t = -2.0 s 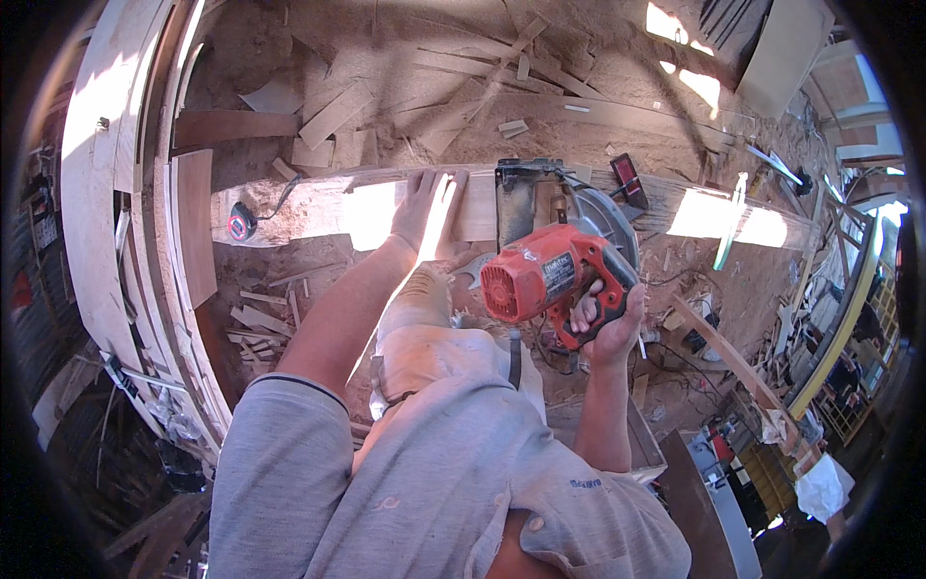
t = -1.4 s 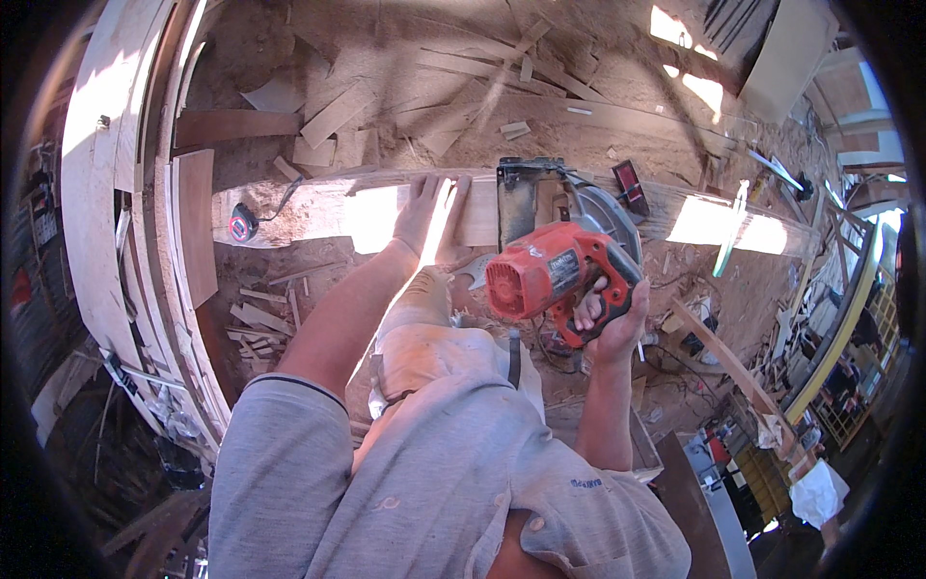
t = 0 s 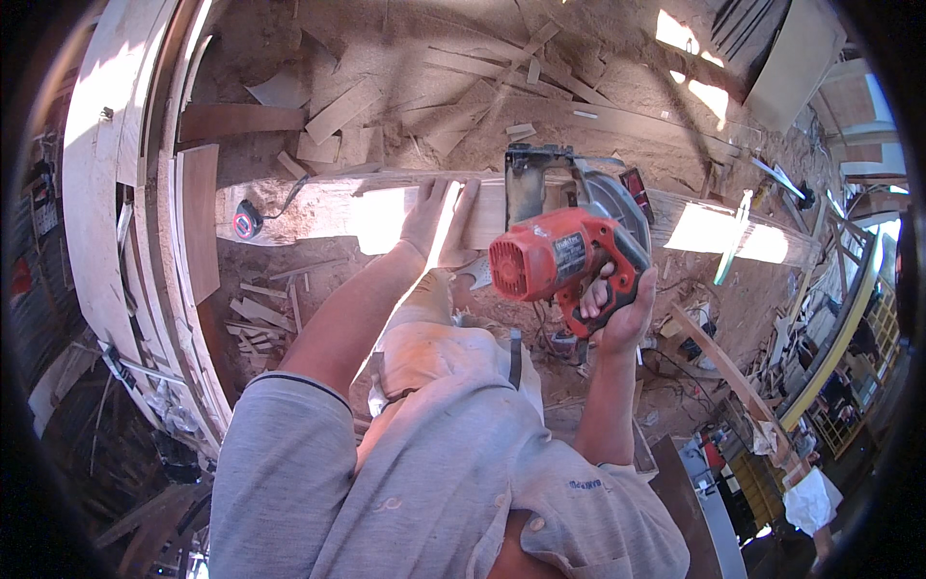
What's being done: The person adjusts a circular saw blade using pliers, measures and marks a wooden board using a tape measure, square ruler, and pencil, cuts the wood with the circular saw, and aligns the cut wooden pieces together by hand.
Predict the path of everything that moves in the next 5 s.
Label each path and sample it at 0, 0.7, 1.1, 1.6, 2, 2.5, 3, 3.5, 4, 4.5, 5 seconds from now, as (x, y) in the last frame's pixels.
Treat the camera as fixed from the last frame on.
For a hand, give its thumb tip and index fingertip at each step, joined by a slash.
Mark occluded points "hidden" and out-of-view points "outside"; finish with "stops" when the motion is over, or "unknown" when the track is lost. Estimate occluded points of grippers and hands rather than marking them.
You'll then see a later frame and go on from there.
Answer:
red circular saw: (567, 246) (568, 216) (567, 209) (568, 232) (565, 262) (560, 297) (558, 330) (673, 345) (747, 248) (728, 238) (726, 237)
short bevelled wooden board: (475, 214) (475, 214) (475, 214) (475, 214) (475, 214) (475, 214) (475, 214) (481, 210) (595, 260) (688, 327) (611, 283)
left hand: (478, 249)/(472, 177) (479, 254)/(473, 181) (482, 251)/(475, 177) (482, 249)/(473, 174) (475, 237)/(473, 174) (473, 243)/(474, 175) (473, 240)/(473, 175) (477, 236)/(471, 167) (547, 319)/(600, 224) (603, 392)/(690, 262) (594, 336)/(608, 217)
right hand: (660, 273)/(608, 268) (667, 239)/(610, 231) (668, 226)/(609, 216) (659, 249)/(604, 240) (652, 280)/(597, 270) (640, 319)/(588, 306) (630, 353)/(580, 339) (666, 368)/(681, 355) (704, 250)/(726, 237) (679, 247)/(687, 228) (678, 250)/(695, 226)

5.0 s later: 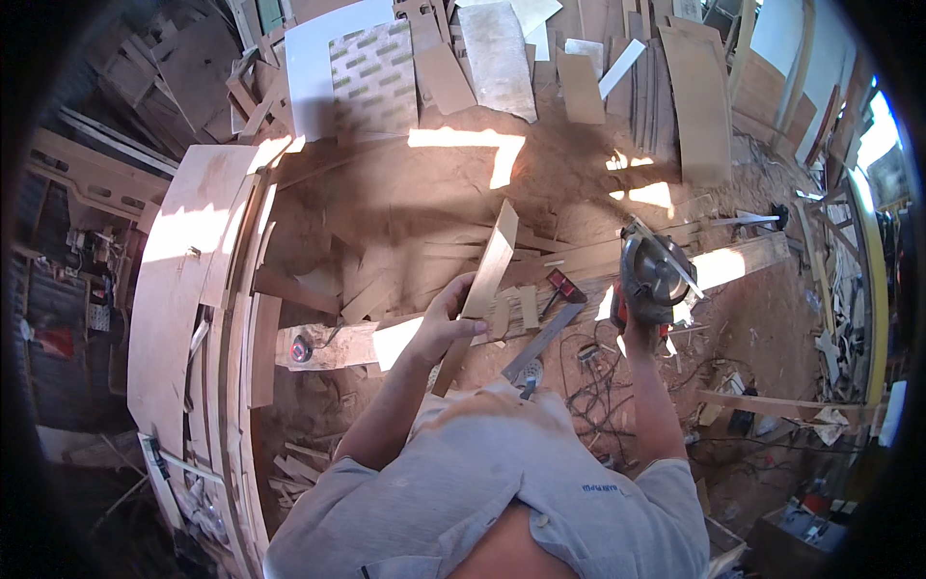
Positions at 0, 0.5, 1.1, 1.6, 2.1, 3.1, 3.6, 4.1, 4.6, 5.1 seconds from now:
short bevelled wooden board: (479, 294) (439, 292) (429, 316) (406, 333) (394, 297) (419, 317) (414, 323) (399, 318) (442, 329) (440, 337)
left hand: (487, 330)/(491, 278) (452, 312)/(443, 276) (391, 362)/(463, 290) (380, 376)/(444, 297) (413, 313)/(401, 285) (331, 279)/(347, 286) (318, 299)/(323, 308) (310, 333)/(311, 327) (374, 348)/(377, 347) (384, 355)/(383, 354)
right hand: (627, 316)/(627, 289) (604, 325)/(627, 300) (477, 269)/(467, 254) (432, 253)/(433, 268) (454, 294)/(448, 279) (510, 337)/(496, 314) (497, 343)/(469, 289) (494, 334)/(481, 302) (499, 298)/(503, 279) (495, 314)/(507, 292)

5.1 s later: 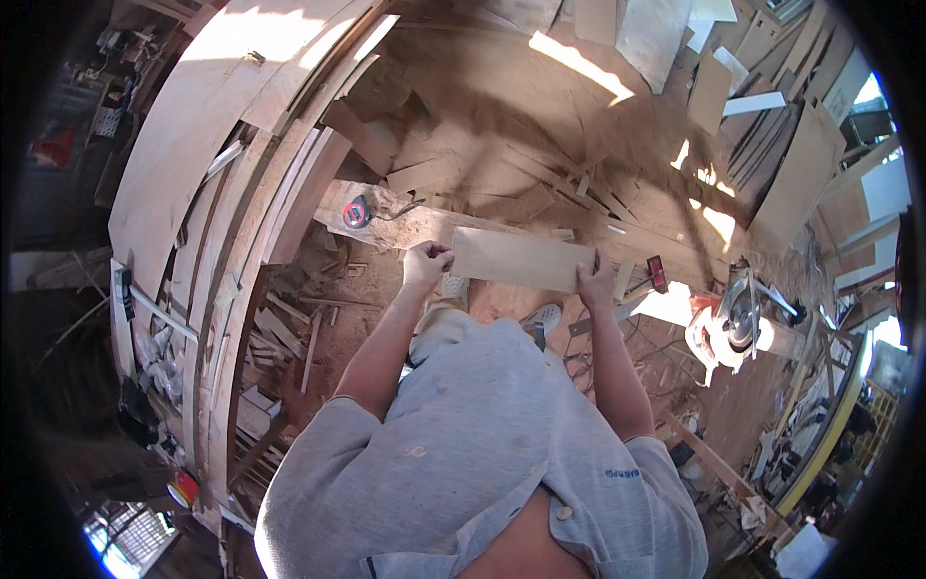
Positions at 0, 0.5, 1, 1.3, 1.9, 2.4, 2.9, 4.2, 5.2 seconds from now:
short bevelled wooden board: (521, 261) (530, 260) (395, 256) (399, 255) (420, 248) (418, 251) (424, 253) (437, 250) (436, 249)
left hand: (450, 254)/(448, 251) (468, 279)/(472, 223) (431, 262)/(429, 235) (416, 249)/(421, 240) (423, 241)/(434, 240) (423, 240)/(436, 240) (427, 238)/(443, 240) (436, 251)/(448, 241) (431, 231)/(448, 237)
right hand: (580, 263)/(599, 246) (583, 264)/(600, 247) (553, 245)/(564, 232) (579, 298)/(598, 291) (538, 290)/(567, 257) stops

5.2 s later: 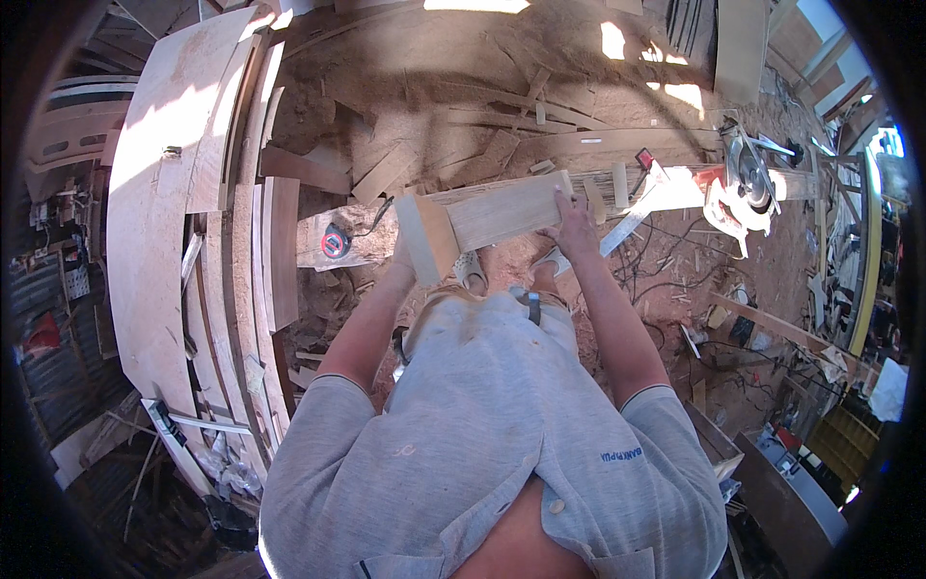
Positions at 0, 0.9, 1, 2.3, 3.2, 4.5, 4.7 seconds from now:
short bevelled wooden board: (428, 237) (428, 235) (428, 235) (385, 186) (469, 177) (406, 86) (403, 96)
left hand: (415, 223)/(434, 220) (418, 221)/(434, 220) (419, 221)/(434, 220) (477, 259)/(467, 217) (499, 228)/(529, 189) (443, 101)/(420, 76) (455, 173)/(416, 86)
right hand: (544, 231)/(558, 188) (542, 232)/(558, 187) (542, 233)/(558, 187) (544, 231)/(558, 188) (529, 225)/(515, 174) (525, 210)/(527, 178) (512, 206)/(521, 124)

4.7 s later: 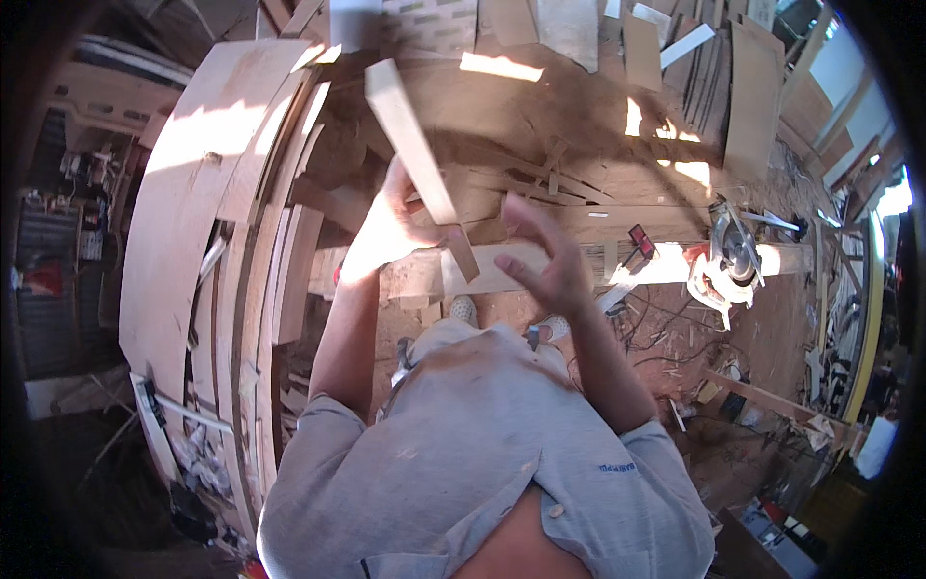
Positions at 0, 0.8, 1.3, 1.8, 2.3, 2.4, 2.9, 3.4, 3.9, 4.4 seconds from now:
short bevelled wooden board: (420, 162) (553, 258) (545, 270) (514, 274) (577, 267) (570, 261) (534, 230) (610, 240) (617, 266) (620, 277)
short bevelled wooden board: (493, 268) (469, 271) (460, 275) (442, 278) (481, 265) (476, 266) (464, 233) (486, 286) (477, 292) (487, 288)
left hand: (453, 232)/(432, 155) (457, 286)/(451, 243) (442, 305)/(429, 253) (431, 316)/(411, 250) (465, 297)/(450, 218) (468, 295)/(451, 219) (487, 266)/(437, 177) (519, 215)/(497, 131) (526, 207)/(514, 176) (550, 215)/(547, 207)
right hand: (494, 265)/(511, 197) (614, 265)/(614, 239) (585, 272)/(579, 266) (554, 280)/(552, 294) (527, 305)/(502, 247) (533, 298)/(505, 257) (544, 268)/(525, 210) (594, 268)/(551, 149) (582, 275)/(542, 204) (588, 273)/(543, 220)

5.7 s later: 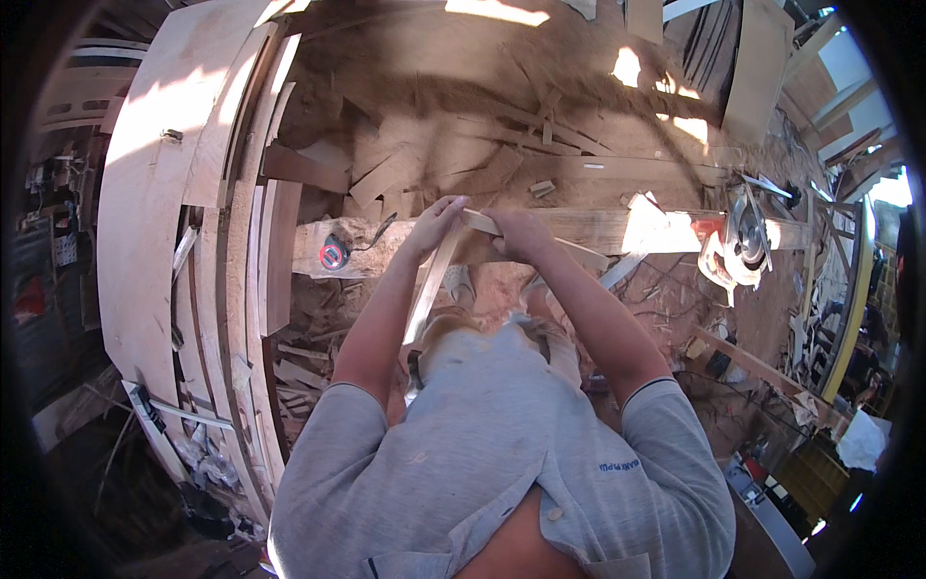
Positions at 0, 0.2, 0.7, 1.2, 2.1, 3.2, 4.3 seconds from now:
left hand: (462, 200)/(468, 203) (461, 196)/(462, 195) (472, 223)/(457, 186) (463, 229)/(465, 198) (465, 227)/(466, 198) (450, 213)/(465, 201) (449, 214)/(464, 200)

